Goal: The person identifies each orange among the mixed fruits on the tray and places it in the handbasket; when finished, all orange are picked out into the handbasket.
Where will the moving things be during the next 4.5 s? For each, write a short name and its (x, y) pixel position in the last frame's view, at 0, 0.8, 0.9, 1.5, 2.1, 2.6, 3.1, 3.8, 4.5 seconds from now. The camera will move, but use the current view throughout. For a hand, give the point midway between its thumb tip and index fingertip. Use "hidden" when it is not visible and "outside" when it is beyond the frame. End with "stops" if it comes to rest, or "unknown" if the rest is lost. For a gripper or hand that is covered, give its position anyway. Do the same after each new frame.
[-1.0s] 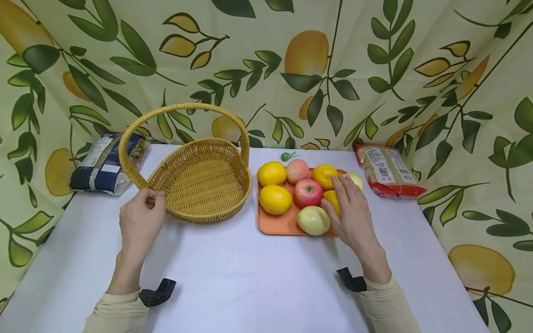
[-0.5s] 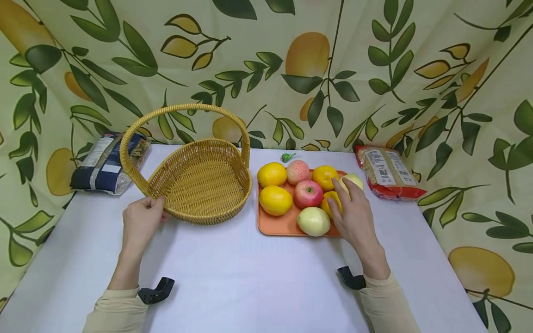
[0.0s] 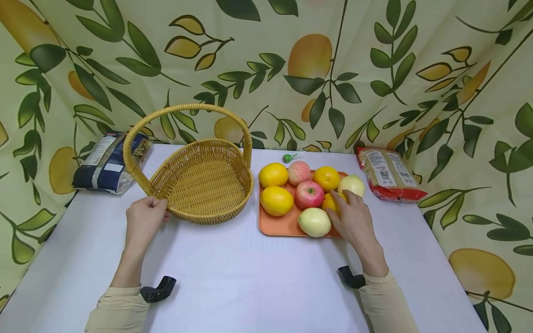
orange: (333, 203) (335, 205) (335, 205) (335, 205) (339, 201) (334, 197) (321, 195) (283, 182) (226, 182)
right hand: (334, 202) (337, 209) (337, 209) (337, 208) (341, 203) (337, 200) (322, 198) (282, 184) (223, 183)

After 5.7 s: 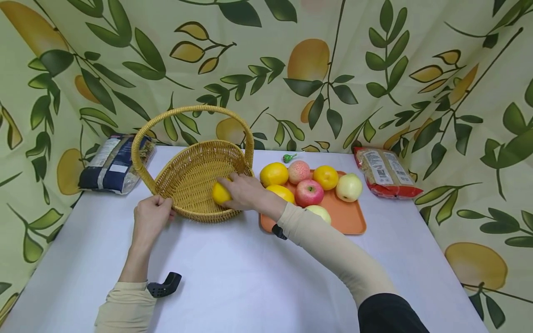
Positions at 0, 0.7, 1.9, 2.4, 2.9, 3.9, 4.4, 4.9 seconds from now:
orange: (326, 178) hidden (324, 178) (306, 164) (252, 168) (234, 167) (234, 179) (233, 188)
right hand: (220, 191) (292, 162) (325, 179) (308, 165) (254, 169) (233, 169) (233, 181) (229, 190)

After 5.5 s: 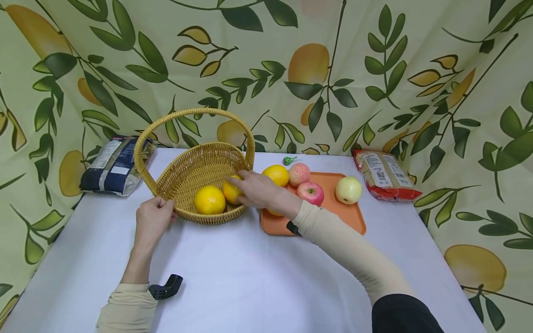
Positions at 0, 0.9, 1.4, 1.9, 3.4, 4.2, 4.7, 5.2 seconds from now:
orange: (276, 175) (276, 175) (272, 177) (272, 177) (228, 162) (224, 165) (224, 167) (226, 162)
right hand: (232, 189) (273, 166) (277, 176) (276, 177) (229, 164) (220, 167) (222, 170) (237, 171)

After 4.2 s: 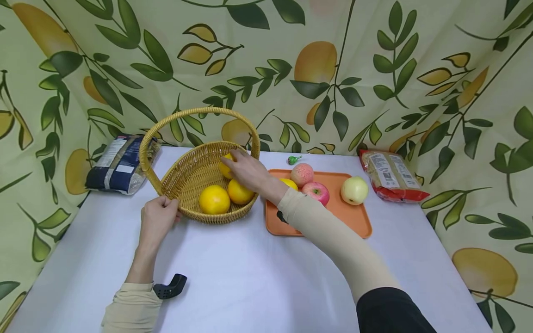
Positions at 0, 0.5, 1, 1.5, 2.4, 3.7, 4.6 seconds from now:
orange: (287, 186) (287, 186) (287, 186) (287, 186) (280, 192) (234, 167) (209, 170)
right hand: (225, 166) (227, 170) (242, 171) (271, 181) (277, 194) (232, 167) (209, 170)

